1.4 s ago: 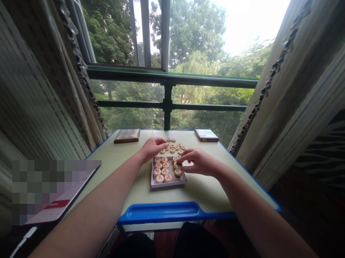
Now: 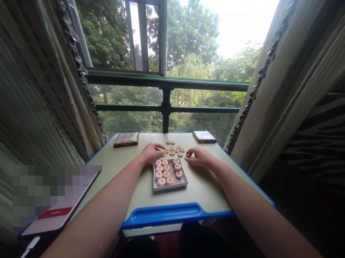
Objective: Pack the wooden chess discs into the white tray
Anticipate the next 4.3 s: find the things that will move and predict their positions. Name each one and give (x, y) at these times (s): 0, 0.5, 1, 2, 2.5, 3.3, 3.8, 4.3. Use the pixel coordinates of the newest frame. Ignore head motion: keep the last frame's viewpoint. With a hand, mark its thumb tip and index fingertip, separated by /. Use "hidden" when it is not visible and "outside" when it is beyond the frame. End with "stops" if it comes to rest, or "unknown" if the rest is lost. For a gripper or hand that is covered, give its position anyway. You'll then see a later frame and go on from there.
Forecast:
wooden chess disc with black character: (172, 143) (172, 143) (172, 143) (186, 156) (183, 158) (181, 172) stops
left hand: (163, 154)/(166, 150) (160, 150)/(163, 148) (159, 145)/(160, 142) (183, 161)/(183, 154) (183, 161)/(184, 157) (177, 163)/(179, 163) (175, 170)/(176, 174) (176, 170)/(176, 173)
right hand: (187, 158)/(186, 156) (184, 157)/(183, 155) (178, 139)/(175, 138) (187, 158)/(186, 154) (184, 164)/(183, 156) (181, 176)/(182, 171) stops

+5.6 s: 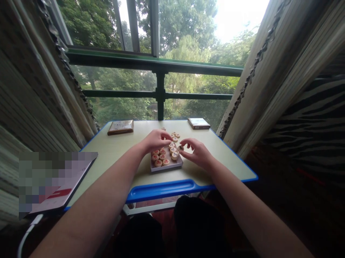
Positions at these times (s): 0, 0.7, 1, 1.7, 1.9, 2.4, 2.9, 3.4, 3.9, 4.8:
wooden chess disc with black character: (181, 148) (178, 158) (177, 158) (177, 160) stops
left hand: (171, 141)/(173, 141) (175, 146)/(175, 146) (175, 146)/(174, 146) (170, 136)/(170, 138) (166, 134)/(166, 136) (160, 132)/(161, 136) (158, 132)/(158, 134) (161, 127)/(162, 137) (163, 126)/(165, 137) (159, 124)/(163, 135)
right hand: (181, 150)/(180, 145) (178, 164)/(176, 157) (178, 161)/(175, 156) (179, 162)/(174, 161) (179, 163)/(174, 162) (178, 163)/(173, 164) (180, 157)/(175, 156) (175, 139)/(173, 138) stops

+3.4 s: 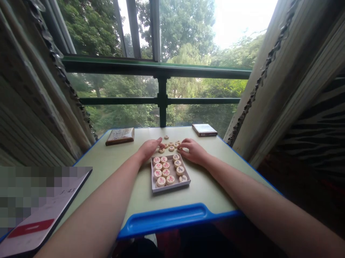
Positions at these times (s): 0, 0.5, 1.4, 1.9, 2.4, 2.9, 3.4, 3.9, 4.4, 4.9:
left hand: (163, 137)/(165, 147) (165, 136)/(168, 147) (160, 134)/(165, 145) (164, 137)/(166, 148) (168, 140)/(169, 148) (167, 142)/(169, 148) (167, 143)/(169, 148) (168, 143)/(169, 148) (168, 148)/(168, 147) (163, 150)/(165, 148)
right hand: (179, 150)/(176, 148) (182, 152)/(180, 149) (180, 152)/(178, 150) (180, 146)/(176, 143) (180, 148)/(179, 146) (182, 147)/(179, 145) (183, 151)/(180, 148) (185, 151)/(180, 148) (186, 153)/(180, 149) (185, 155)/(180, 150)

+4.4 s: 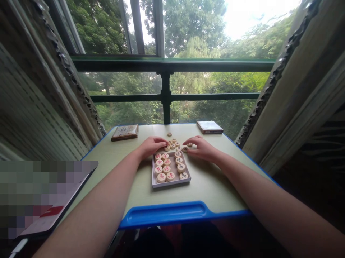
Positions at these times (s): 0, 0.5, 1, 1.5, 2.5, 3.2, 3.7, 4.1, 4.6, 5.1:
round wooden chess disc: hidden hidden hidden (182, 147) (190, 146) stops
right hand: (188, 150)/(182, 146) (187, 152)/(182, 147) (187, 153)/(182, 150) (187, 151)/(183, 148) (191, 149)/(185, 147) (190, 171)/(180, 174) (189, 182)/(180, 180) (189, 180)/(181, 176) (190, 174)/(187, 177) (189, 174)/(178, 179)

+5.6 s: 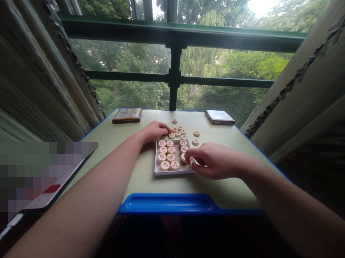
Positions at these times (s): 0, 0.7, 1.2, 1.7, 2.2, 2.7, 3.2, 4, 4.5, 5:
wooden chess disc with black character: (192, 163) (192, 162) (192, 162) (194, 158) (202, 152) stops
round wooden chess disc: (195, 142) (195, 142) (195, 142) (195, 142) (195, 142) (185, 158) (196, 148) stops
round wooden chess disc: (197, 133) (197, 133) (197, 133) (197, 133) (197, 133) (197, 133) (197, 133) (196, 138) (196, 141) (196, 141)
left hand: (169, 132)/(173, 133) (170, 133)/(173, 133) (170, 133)/(173, 133) (170, 133)/(173, 133) (171, 133)/(173, 133) (170, 132)/(173, 133) (168, 131)/(172, 131) (174, 118)/(177, 130) (170, 116)/(175, 125) (175, 121)/(178, 125)
right hand: (195, 164)/(189, 165) (197, 166)/(190, 166) (197, 166)/(191, 167) (199, 162)/(194, 163) (205, 151)/(201, 151) (191, 161)/(183, 157) (208, 151)/(199, 147) (194, 132)/(187, 130) (196, 133)/(190, 130) (195, 134)/(188, 132)

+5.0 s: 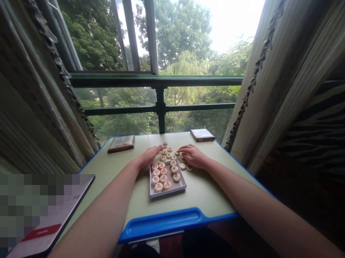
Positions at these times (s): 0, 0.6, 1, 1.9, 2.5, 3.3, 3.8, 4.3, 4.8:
round wooden chess disc: (174, 157) (174, 157) (176, 156) (177, 170) (176, 176) (178, 157) (175, 158) hidden hidden
left hand: (163, 144)/(167, 147) (165, 145)/(168, 153) (163, 144)/(167, 150) (162, 147)/(166, 151) (162, 144)/(168, 151) (163, 146)/(167, 150) (164, 146)/(167, 154) (158, 140)/(166, 150) (156, 141)/(164, 150)
right hand: (182, 153)/(176, 152) (184, 152)/(178, 152) (179, 155)/(174, 157) (179, 172)/(176, 168) (177, 178)/(178, 176) (178, 159)/(176, 160) (178, 156)/(171, 156) (179, 157)/(175, 154) (185, 155)/(181, 155)

